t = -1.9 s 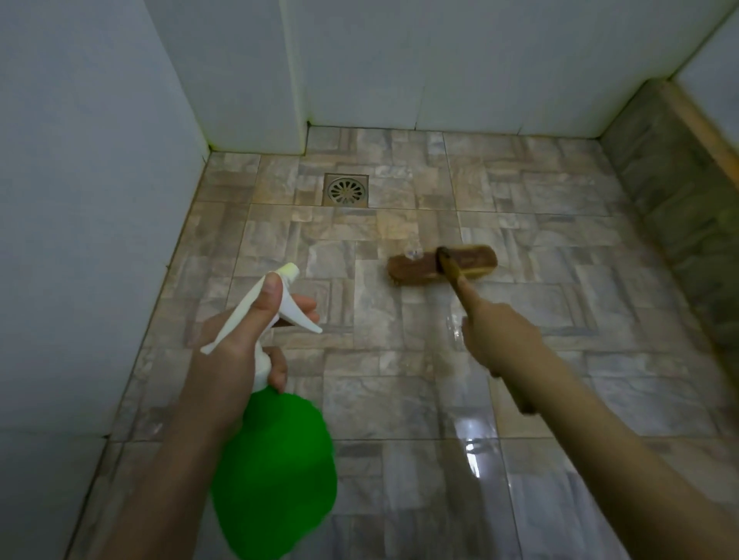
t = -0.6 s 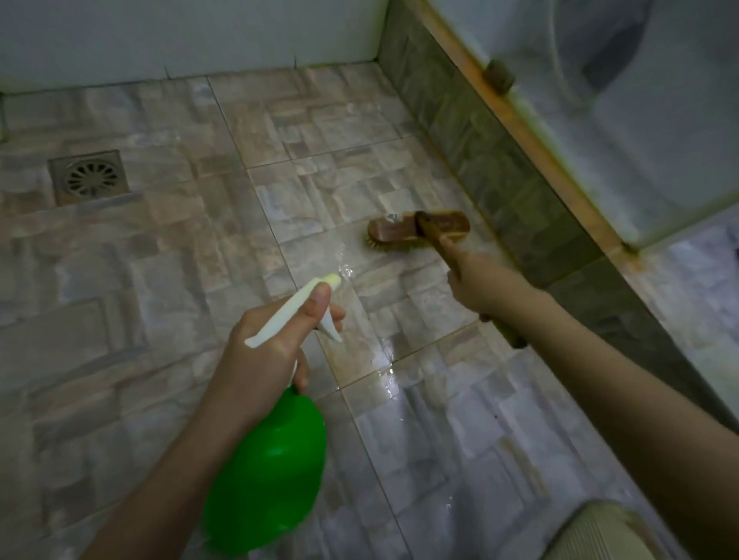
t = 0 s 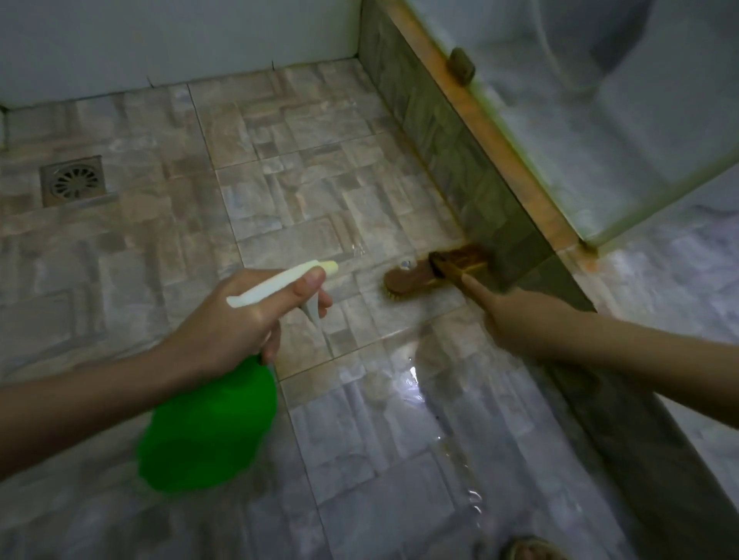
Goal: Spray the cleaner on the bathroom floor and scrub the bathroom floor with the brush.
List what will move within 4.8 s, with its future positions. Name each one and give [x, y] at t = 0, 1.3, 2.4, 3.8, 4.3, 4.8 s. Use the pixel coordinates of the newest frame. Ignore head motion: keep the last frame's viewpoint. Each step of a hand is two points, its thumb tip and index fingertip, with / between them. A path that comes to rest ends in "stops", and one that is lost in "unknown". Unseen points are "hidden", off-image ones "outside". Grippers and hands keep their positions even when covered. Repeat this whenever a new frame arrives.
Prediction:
green spray bottle: [217, 404] outside outside [315, 464] [226, 444] [82, 429]
wooden scrub brush: [446, 271] [440, 347] [299, 315] [453, 295] [427, 309] [301, 284]
left hand: [316, 259]/[335, 301] [367, 388]/[383, 418] [223, 408]/[246, 399] [326, 275]/[341, 299] [213, 267]/[257, 266] [107, 243]/[165, 254]
right hand: [487, 311]/[455, 259] [507, 388]/[465, 342] [373, 340]/[313, 305] [484, 350]/[465, 288] [477, 362]/[449, 304] [367, 296]/[315, 273]

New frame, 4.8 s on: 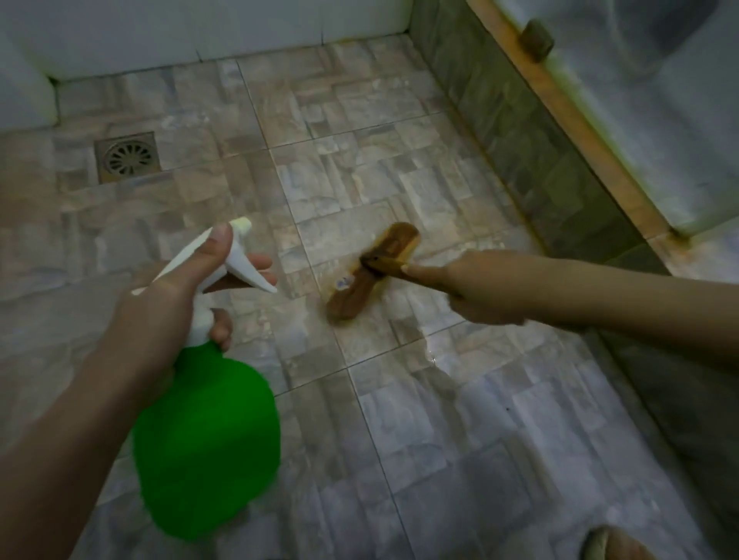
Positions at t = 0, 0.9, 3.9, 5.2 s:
green spray bottle: [206, 410] [163, 434] [196, 377] [51, 504]
wooden scrub brush: [381, 268] [392, 298] [422, 155] [191, 183]
left hand: [231, 215]/[269, 230] [178, 217]/[224, 219] [168, 224]/[217, 282] outside/[76, 306]
right hand: [452, 282]/[396, 257] [470, 318]/[409, 288] [453, 191]/[442, 159] [261, 198]/[220, 182]

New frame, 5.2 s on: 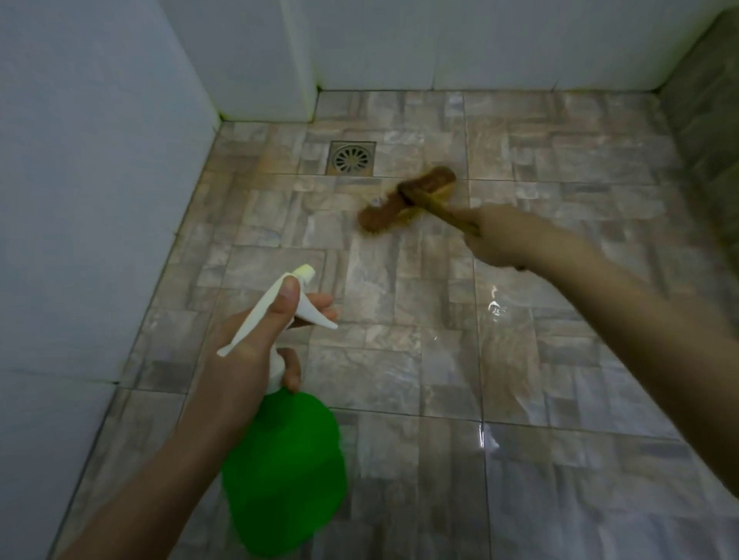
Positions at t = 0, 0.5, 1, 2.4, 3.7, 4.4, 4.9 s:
green spray bottle: [282, 439] [249, 442] [260, 463] [328, 491] [285, 311] [410, 210] [511, 174]
wooden scrub brush: [415, 199] [373, 161] [405, 206] [472, 267] [405, 164] [430, 125] [551, 86]
left hand: [298, 278]/[332, 283] [245, 273]/[296, 292] [265, 292]/[307, 306] [367, 313]/[397, 303] [286, 150]/[310, 157] [412, 57]/[427, 106] [529, 36]/[535, 84]
right hand: [471, 229]/[437, 204] [428, 174]/[406, 166] [468, 213]/[422, 195] [534, 321]/[484, 266] [460, 174]/[427, 164] [477, 161]/[425, 119] [568, 142]/[554, 77]

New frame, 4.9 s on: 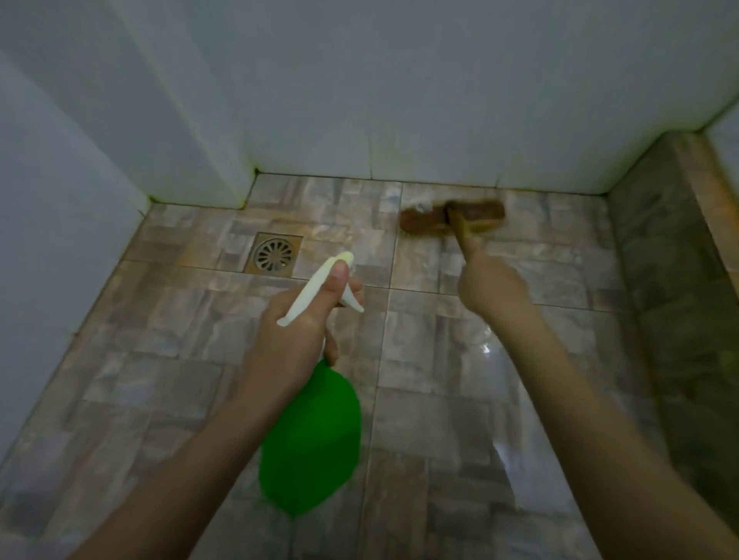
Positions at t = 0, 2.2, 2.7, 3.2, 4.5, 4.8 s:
green spray bottle: [312, 413] [230, 416] [153, 434] [79, 452] outside outside
wooden scrub brush: [456, 219] hidden hidden [271, 230] [113, 255] [190, 256]
left hand: [346, 250]/[374, 281] [230, 275]/[270, 306] unknown

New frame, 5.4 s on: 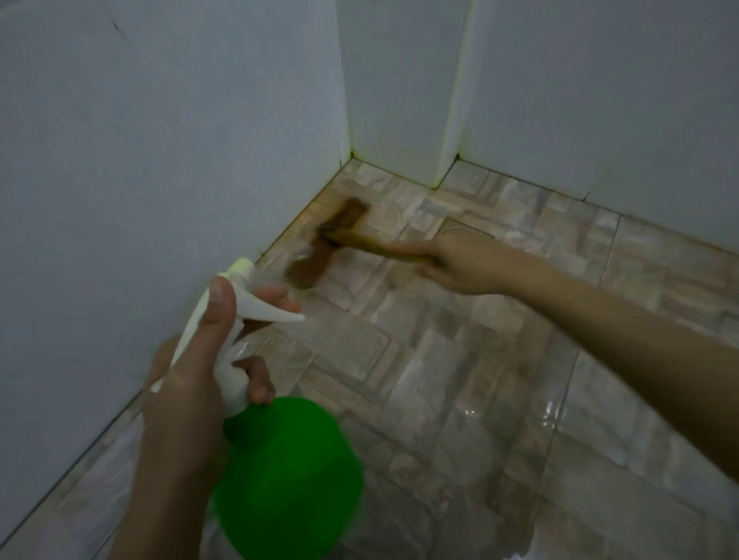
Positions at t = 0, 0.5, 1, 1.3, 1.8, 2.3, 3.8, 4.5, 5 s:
green spray bottle: [279, 445] [294, 438] [379, 399] [386, 372] [395, 358] [391, 381] [402, 406] [398, 409] [415, 349]
wooden scrub brush: [335, 238] [388, 256] [474, 242] [535, 207] [534, 209] [504, 233] [517, 228] [504, 221] [516, 238]
left hand: [220, 284]/[282, 284] [231, 280]/[289, 304] [394, 235]/[423, 252] [437, 235]/[440, 275] [439, 225]/[435, 262] [410, 226]/[427, 260] [403, 235]/[439, 262] [398, 233]/[433, 254] [383, 228]/[414, 238]
right hand: [408, 266]/[378, 245] [470, 277]/[442, 256] [547, 285]/[524, 257] [544, 267]/[545, 228] [547, 239]/[540, 210] [522, 278]/[509, 243] [540, 259]/[517, 212] [525, 255]/[508, 214] [542, 288]/[538, 249]

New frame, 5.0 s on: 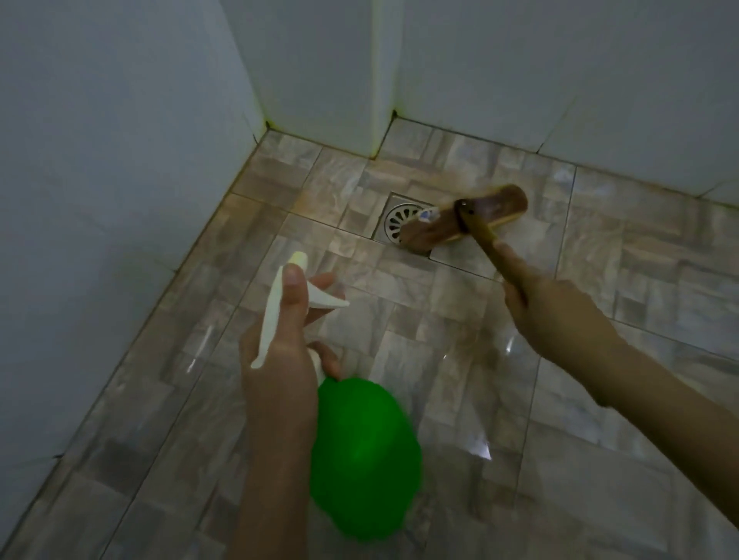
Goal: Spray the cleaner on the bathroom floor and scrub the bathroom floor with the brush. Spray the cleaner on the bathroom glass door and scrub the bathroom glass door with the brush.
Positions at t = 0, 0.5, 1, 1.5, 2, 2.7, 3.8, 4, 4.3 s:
wooden scrub brush: [470, 219] [487, 230] hidden hidden hidden hidden hidden hidden hidden
right hand: [504, 276]/[495, 229] [522, 274]/[493, 219] unknown

